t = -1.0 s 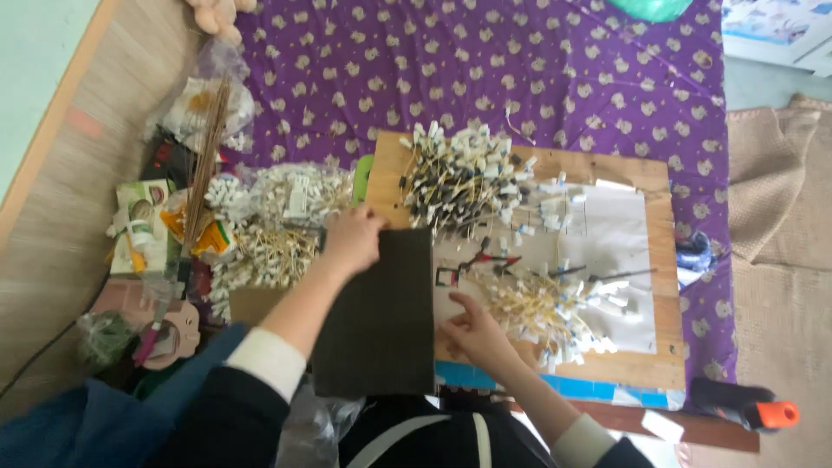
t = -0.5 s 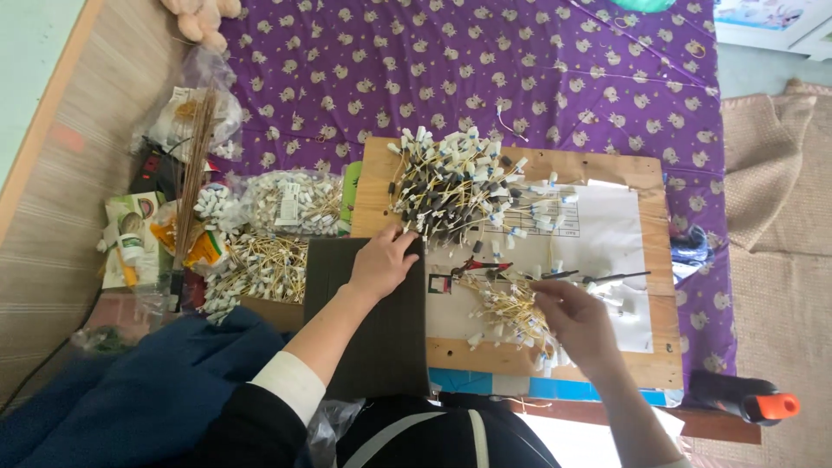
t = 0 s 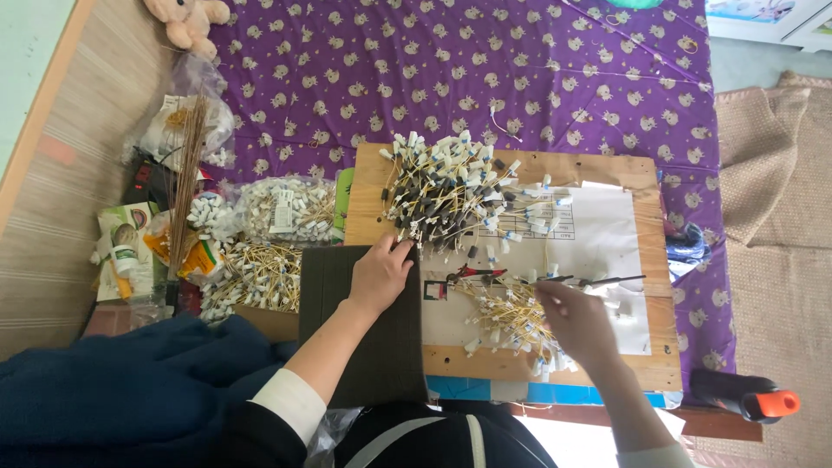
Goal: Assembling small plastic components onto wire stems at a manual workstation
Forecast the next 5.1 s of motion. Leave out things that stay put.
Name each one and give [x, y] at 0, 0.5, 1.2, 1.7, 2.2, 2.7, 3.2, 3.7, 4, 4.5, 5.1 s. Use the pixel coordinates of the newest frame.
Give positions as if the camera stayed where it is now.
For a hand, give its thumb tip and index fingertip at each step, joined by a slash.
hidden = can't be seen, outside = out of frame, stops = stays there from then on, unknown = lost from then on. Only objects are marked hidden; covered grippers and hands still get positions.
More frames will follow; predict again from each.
thin wire with white plastic connectors: hidden [531, 301] [549, 268] [510, 242] [481, 265] [490, 271] [502, 290] [498, 286] stops
small black foam strip: hidden [401, 251] [401, 253] [400, 255] [387, 247] [444, 268] [500, 300] [493, 288] stops
left hand: [408, 263]/[409, 245] [414, 257]/[411, 245] [407, 260]/[405, 263] [403, 266]/[395, 233] [398, 250]/[393, 245] [435, 274]/[436, 260] [507, 309]/[499, 294] [500, 294]/[491, 297] [496, 290]/[487, 295] stops
right hand: [543, 299]/[533, 287] [520, 300]/[517, 296] [554, 271]/[550, 265] [517, 244]/[509, 235] [485, 267]/[478, 262] [494, 276]/[489, 267] [500, 284]/[499, 265] [504, 285]/[500, 275] stops

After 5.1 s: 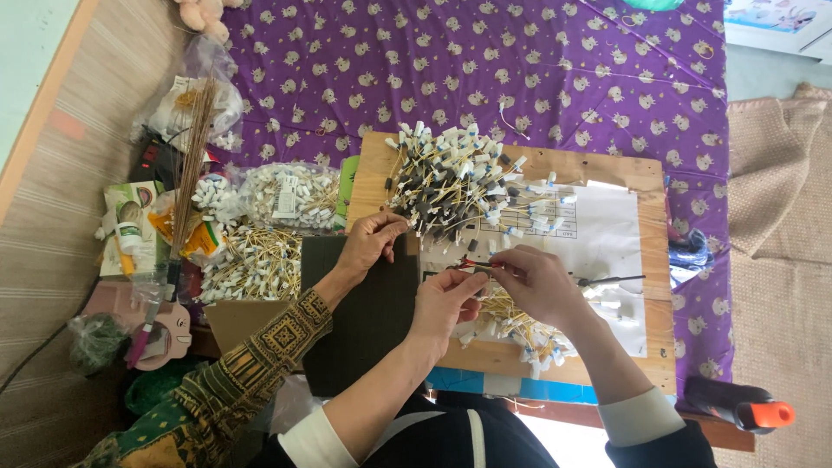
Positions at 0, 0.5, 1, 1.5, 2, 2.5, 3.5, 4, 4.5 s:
thin wire with white plastic connectors: [487, 272] [488, 269] [487, 270] [489, 270] [488, 273] [505, 274] [503, 290] [509, 296] [522, 283]
small black foam strip: [482, 270] [482, 267] [482, 267] [482, 268] [484, 274] [503, 263] [512, 294] [513, 295] hidden
left hand: [489, 275]/[480, 283] [315, 321]/[325, 312] [488, 274]/[481, 281] [490, 274]/[480, 282] [475, 268]/[473, 287] [462, 232]/[502, 262] [513, 307]/[514, 293] [498, 277]/[520, 272] [521, 287]/[533, 282]
right hand: [495, 273]/[491, 265] [497, 268]/[491, 267] [494, 272]/[489, 263] [497, 271]/[489, 263] [499, 267]/[494, 264] [520, 282]/[514, 281] [533, 298]/[527, 295] [536, 302]/[525, 305] [533, 283]/[522, 284]

